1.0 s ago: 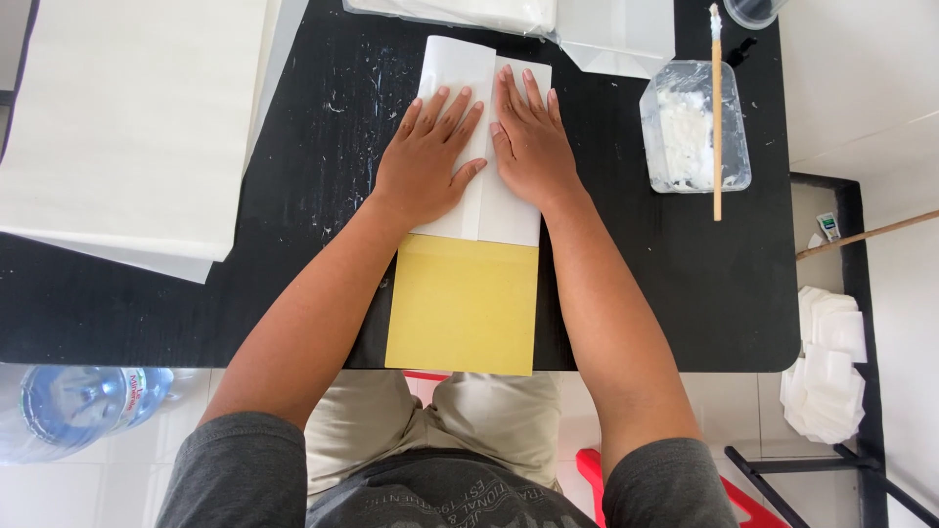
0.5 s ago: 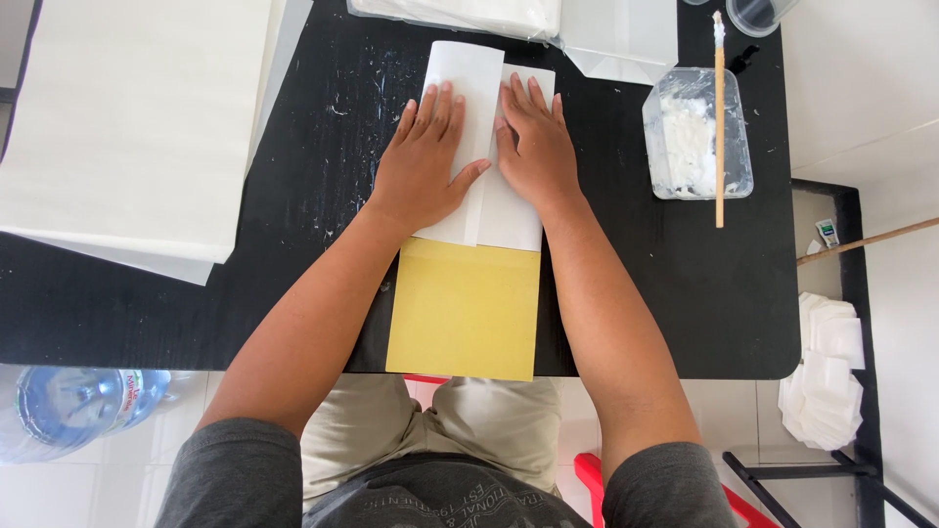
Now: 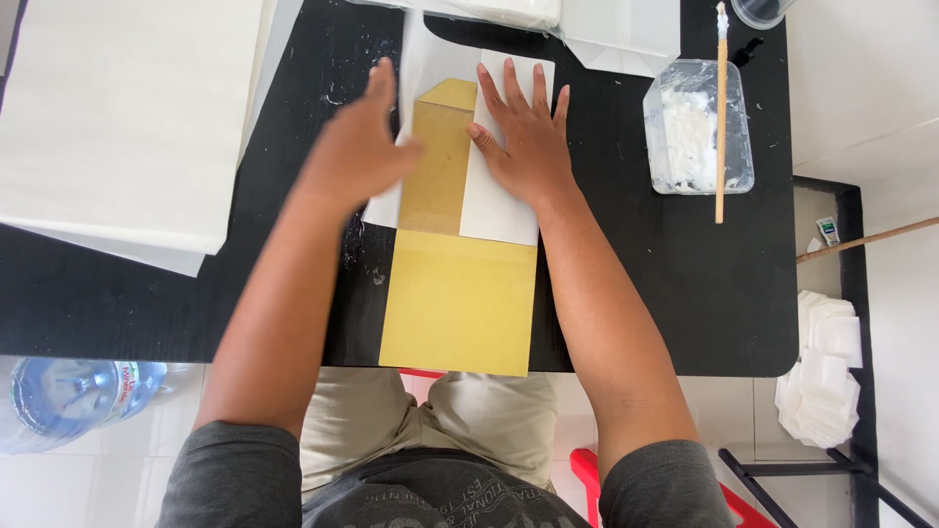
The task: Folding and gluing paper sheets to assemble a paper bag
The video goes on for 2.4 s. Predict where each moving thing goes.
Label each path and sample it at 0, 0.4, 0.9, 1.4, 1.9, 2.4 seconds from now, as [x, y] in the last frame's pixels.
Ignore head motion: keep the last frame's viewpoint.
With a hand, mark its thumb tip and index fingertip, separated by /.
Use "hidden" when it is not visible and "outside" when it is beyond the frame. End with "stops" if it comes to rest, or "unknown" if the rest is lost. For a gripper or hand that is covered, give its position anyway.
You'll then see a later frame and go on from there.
left hand: [412, 144]/[382, 55] [406, 87]/[342, 64] [367, 83]/[361, 65] [341, 102]/[332, 103] [377, 86]/[348, 114] [463, 119]/[446, 137]
right hand: [469, 125]/[480, 70] [471, 122]/[483, 68] [473, 121]/[486, 69] [473, 121]/[487, 68] [474, 120]/[489, 67] [489, 116]/[494, 66]

